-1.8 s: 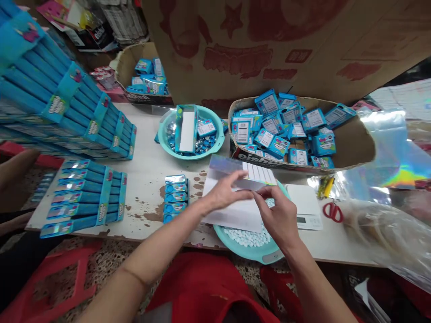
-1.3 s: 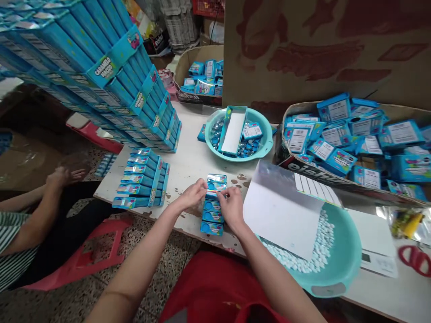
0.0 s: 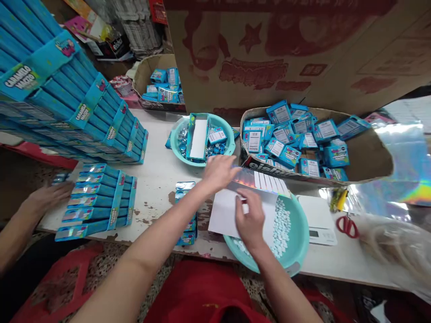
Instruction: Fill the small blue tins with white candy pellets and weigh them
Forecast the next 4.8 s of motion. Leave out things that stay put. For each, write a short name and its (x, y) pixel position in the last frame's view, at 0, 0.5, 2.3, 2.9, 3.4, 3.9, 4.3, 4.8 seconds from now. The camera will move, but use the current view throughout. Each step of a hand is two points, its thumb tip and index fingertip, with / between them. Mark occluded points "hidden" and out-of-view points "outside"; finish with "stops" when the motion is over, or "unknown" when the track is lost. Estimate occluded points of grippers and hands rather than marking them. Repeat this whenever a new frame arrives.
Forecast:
holographic sticker strip: hidden hidden hidden hidden (243, 188) (210, 226) (175, 219) (183, 215)
left hand: (233, 171)/(231, 165) (242, 174)/(241, 175) (178, 213)/(180, 209) (235, 171)/(234, 173) (234, 168)/(233, 173) (207, 228)/(207, 239) (169, 217)/(171, 216) (176, 224)/(175, 212)
right hand: (237, 198)/(231, 191) (246, 186)/(246, 179) (188, 203)/(192, 203) (248, 182)/(248, 173) (248, 190)/(248, 191) (215, 222)/(217, 225) (183, 214)/(183, 218) (188, 213)/(192, 210)

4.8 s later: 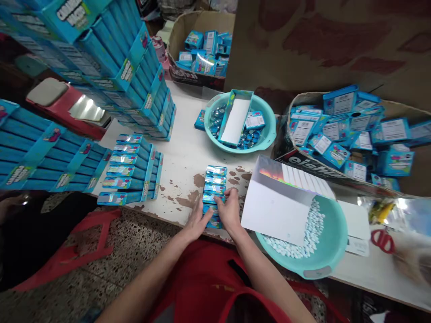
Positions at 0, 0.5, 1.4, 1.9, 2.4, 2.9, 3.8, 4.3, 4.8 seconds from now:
white sheet of holographic stickers: (283, 197) (281, 202) (285, 204) (280, 204) (280, 204) (286, 204) (281, 203) (274, 193) (274, 193)
holographic sticker strip: hidden hidden (291, 203) (205, 212) (211, 209) hidden hidden (213, 210) (213, 210)
holographic sticker strip: hidden hidden hidden hidden hidden hidden (285, 197) (205, 227) (206, 221)
left hand: (205, 205)/(202, 194) (273, 165)/(272, 164) (291, 204)/(291, 191) (199, 209)/(200, 210) (198, 208)/(200, 205) (260, 174)/(254, 159) (277, 172)/(271, 155) (201, 222)/(202, 223) (200, 217)/(201, 218)
right hand: (219, 197)/(223, 194) (287, 194)/(285, 185) (305, 209)/(305, 210) (213, 212)/(212, 215) (217, 208)/(225, 204) (235, 224)/(230, 219) (303, 199)/(301, 202) (211, 224)/(210, 226) (212, 218)/(212, 220)

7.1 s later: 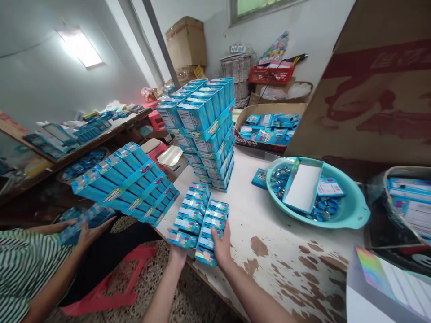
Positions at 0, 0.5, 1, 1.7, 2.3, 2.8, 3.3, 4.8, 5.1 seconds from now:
white sheet of holographic stickers: (394, 292) (394, 292) (394, 292) outside hidden hidden hidden hidden hidden
display tray of blue tins: (211, 231) (202, 223) outside stops
small blue tin: (329, 188) (329, 188) (329, 188) (329, 188) (329, 188) (329, 188) (329, 188) hidden outside
right hand: (213, 228)/(224, 219) (205, 225)/(215, 216) outside unknown

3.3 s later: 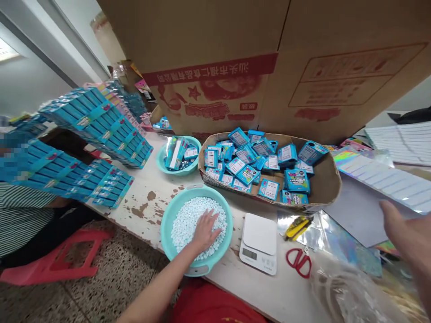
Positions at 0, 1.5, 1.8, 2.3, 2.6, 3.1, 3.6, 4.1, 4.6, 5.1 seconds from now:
teal basin of white pellets: (197, 228) (191, 215) stops
small blue tin: (191, 153) hidden (214, 221) (219, 258) (200, 261) (222, 269) (252, 296) (257, 290) (247, 273) (243, 283)

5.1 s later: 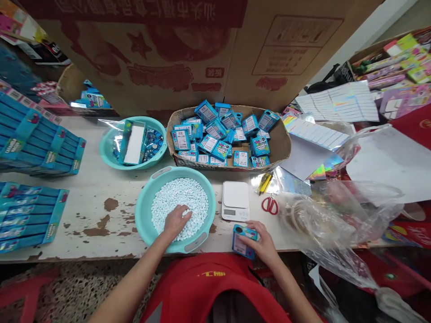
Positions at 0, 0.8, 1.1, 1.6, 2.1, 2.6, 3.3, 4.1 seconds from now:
small blue tin: (245, 242) (242, 247) (243, 246) (236, 244) (193, 215) (184, 215) stops
left hand: (189, 211)/(189, 210) (190, 209)/(189, 209) (194, 208)/(192, 201) (194, 219)/(193, 218) (168, 193)/(168, 198) (167, 189)/(167, 193) (169, 188)/(169, 190) (171, 192)/(172, 195)
right hand: (241, 235)/(245, 231) (233, 232)/(239, 233) (237, 237)/(245, 235) (237, 242)/(243, 234) (188, 219)/(194, 211) (178, 219)/(180, 210) (181, 216)/(183, 208) (178, 220)/(181, 212)

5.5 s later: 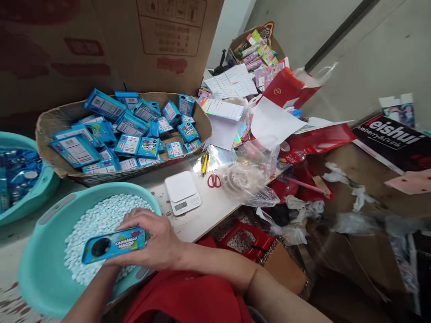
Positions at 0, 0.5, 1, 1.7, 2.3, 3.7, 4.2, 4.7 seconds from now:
small blue tin: (114, 245) (123, 233) (119, 242) (121, 243) (114, 248) (172, 211) (183, 184) (184, 182)
right hand: (98, 261)/(115, 230) (112, 246)/(121, 224) (105, 260)/(107, 245) (111, 257)/(109, 244) (105, 259)/(103, 246) (162, 218)/(167, 205) (180, 186)/(184, 176) (205, 190)/(205, 186)

